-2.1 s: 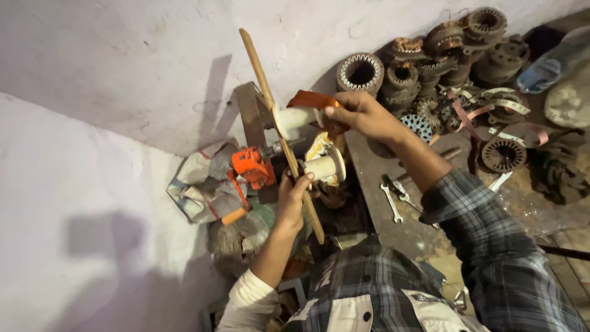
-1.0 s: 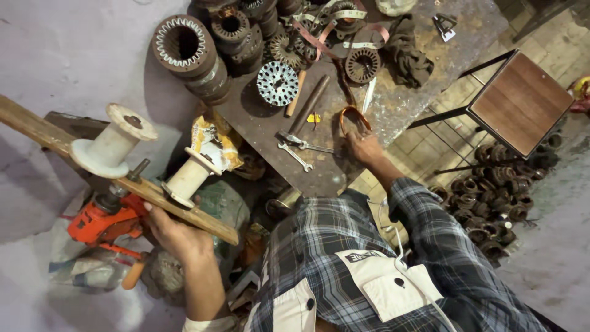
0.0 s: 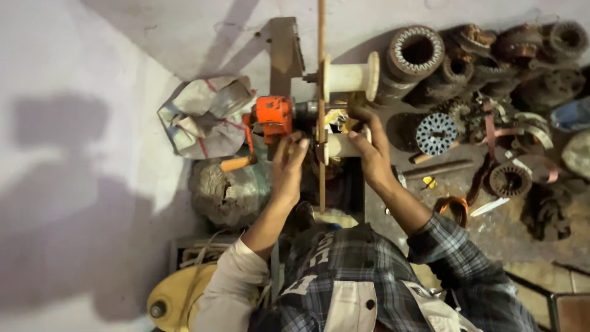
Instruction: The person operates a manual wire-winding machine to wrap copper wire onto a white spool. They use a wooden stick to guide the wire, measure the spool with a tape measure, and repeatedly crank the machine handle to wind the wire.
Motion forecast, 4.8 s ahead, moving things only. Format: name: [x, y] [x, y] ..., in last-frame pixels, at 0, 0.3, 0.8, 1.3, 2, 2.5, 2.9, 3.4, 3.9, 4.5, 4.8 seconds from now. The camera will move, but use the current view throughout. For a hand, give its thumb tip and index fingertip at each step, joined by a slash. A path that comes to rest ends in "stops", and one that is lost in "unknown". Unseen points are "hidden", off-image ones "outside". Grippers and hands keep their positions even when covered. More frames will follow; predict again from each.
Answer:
pink and white tape measure: [505, 136] [505, 136] [505, 136] [505, 136] [505, 136] [505, 136] [505, 136] [505, 136] [505, 136] [515, 131] [549, 127]
left hand: [302, 144]/[304, 142] [311, 143]/[309, 138] [312, 147]/[309, 141] [316, 146]/[316, 143] [316, 143]/[315, 134] [315, 140]/[315, 135] [317, 139]/[317, 136] [301, 142]/[302, 141] [293, 142]/[292, 135] [285, 154]/[280, 142] [349, 184]/[331, 162]
right hand: [353, 136]/[354, 111] [357, 134]/[356, 114] [355, 131]/[354, 114] [353, 130]/[353, 113] [349, 136]/[357, 104] [355, 134]/[389, 87] [353, 133]/[381, 90] [344, 135]/[371, 95] [357, 128]/[367, 104] [481, 129]/[487, 129] [445, 158]/[430, 166]

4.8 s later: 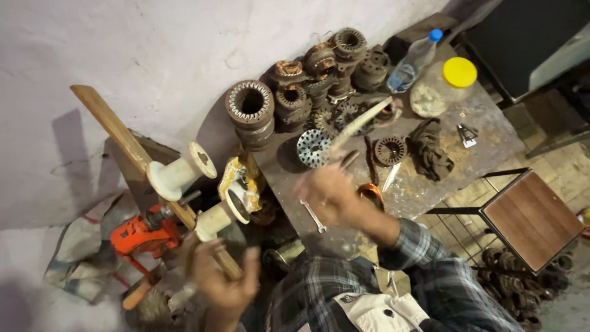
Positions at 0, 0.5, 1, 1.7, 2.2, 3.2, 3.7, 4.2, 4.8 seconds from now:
pink and white tape measure: [355, 127] [301, 196] [220, 291] [204, 323] [227, 310] outside [237, 284] [212, 195] [207, 202]
left hand: [251, 249]/[222, 242] [247, 290]/[259, 280] outside/[159, 325] outside/[171, 294] [231, 329]/[229, 288] outside/[264, 328] [252, 300]/[262, 284] [235, 249]/[251, 255] [266, 263]/[276, 263]
right hand: [310, 184]/[305, 195] [283, 287]/[260, 244] [280, 266]/[264, 257] [261, 312]/[226, 271] [246, 277]/[230, 282] outside [259, 246]/[235, 251] [207, 142]/[205, 143] [235, 247]/[234, 242]

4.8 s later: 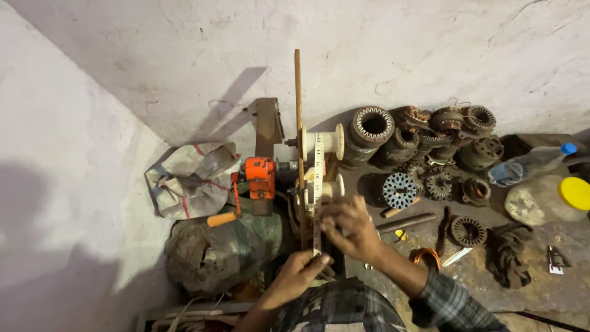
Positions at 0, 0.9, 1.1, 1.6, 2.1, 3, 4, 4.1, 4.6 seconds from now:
pink and white tape measure: [318, 180] [318, 170] stops
small silver wrench: [368, 266] [368, 266] [368, 266] [359, 252] [315, 232] hidden [275, 198] stops
left hand: [326, 258]/[331, 265] [326, 250]/[313, 235] [368, 249]/[339, 230] [366, 232]/[336, 223] [326, 226]/[321, 223] [311, 225]/[314, 215] [293, 197]/[294, 198] stops
right hand: [323, 226]/[325, 221] [328, 175]/[328, 180] [330, 174]/[328, 177] [329, 176]/[329, 181] stops

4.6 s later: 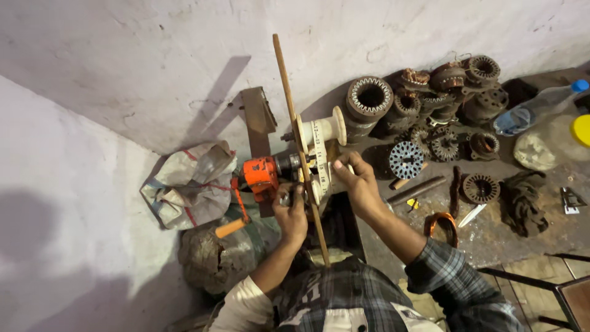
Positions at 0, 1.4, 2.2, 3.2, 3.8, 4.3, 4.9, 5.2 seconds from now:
pink and white tape measure: [321, 157] [320, 156] [321, 148] [324, 150] [326, 151] [326, 151] [330, 147] [336, 150]
small silver wrench: [284, 199] hidden [304, 193] [303, 194] [287, 240] [297, 195] [298, 186] [299, 189]
white plastic spool: [334, 181] [330, 175] [333, 171] [335, 173] [335, 173] [338, 172] [340, 172] [347, 175]
left hand: [299, 188]/[300, 191] [307, 226]/[320, 234] [303, 189]/[307, 197] [304, 192]/[308, 203] [293, 187]/[298, 211] [300, 192]/[302, 210] [305, 187]/[305, 206] [307, 192]/[316, 198]
right hand: [336, 164]/[335, 170] [334, 163]/[335, 169] [334, 155]/[333, 161] [335, 156]/[332, 157] [334, 165]/[337, 170] [339, 156]/[338, 163] [337, 156]/[336, 161] [338, 153]/[332, 153]

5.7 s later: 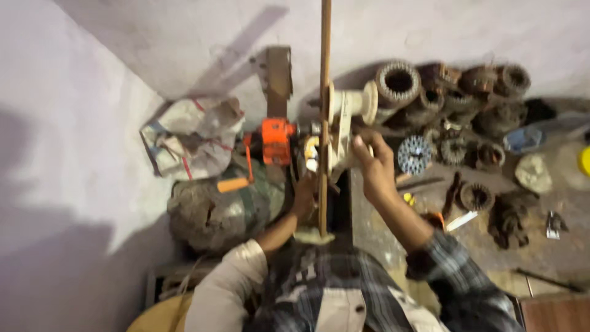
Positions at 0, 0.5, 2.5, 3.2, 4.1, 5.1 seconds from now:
pink and white tape measure: [344, 129] [337, 137] [465, 146] [454, 160] hidden hidden
small silver wrench: hidden hidden [366, 215] [384, 209] [380, 217] [380, 217]
white plastic spool: [347, 155] [345, 152] [331, 157] [331, 157] [331, 157] hidden
left hand: [314, 169]/[329, 171] [307, 188]/[330, 195] [367, 203]/[366, 203] [364, 207]/[371, 201] [310, 236]/[317, 240] [319, 275]/[318, 278]
right hand: [357, 140]/[353, 143] [354, 139]/[351, 138] [531, 131]/[541, 121] [415, 222]/[413, 212] [352, 284]/[351, 274] [384, 321]/[388, 317]

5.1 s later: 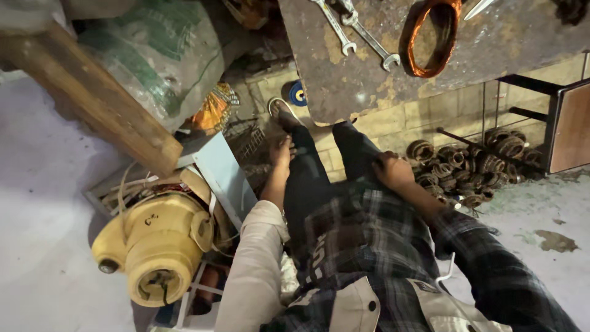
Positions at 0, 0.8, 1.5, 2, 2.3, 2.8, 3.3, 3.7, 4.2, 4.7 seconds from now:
thin copper wire strand: hidden hidden hidden hidden hidden hidden [332, 227] [325, 189] [253, 186] [271, 75]
left hand: [290, 130]/[290, 131] [279, 142]/[281, 145] [286, 121]/[284, 123] [294, 111]/[286, 100] [298, 105]/[295, 101] [304, 140]/[306, 137] [323, 242]/[331, 234] [223, 240]/[220, 234] [216, 207]/[222, 189] [192, 60]/[203, 42]
right hand: [370, 162]/[376, 156] [367, 166]/[360, 154] [337, 105]/[341, 77] [354, 119]/[366, 96] [351, 110]/[362, 87] [345, 105]/[348, 77] [348, 214]/[339, 210] [403, 166]/[390, 169] [271, 183]/[262, 171] [384, 83]/[361, 87]

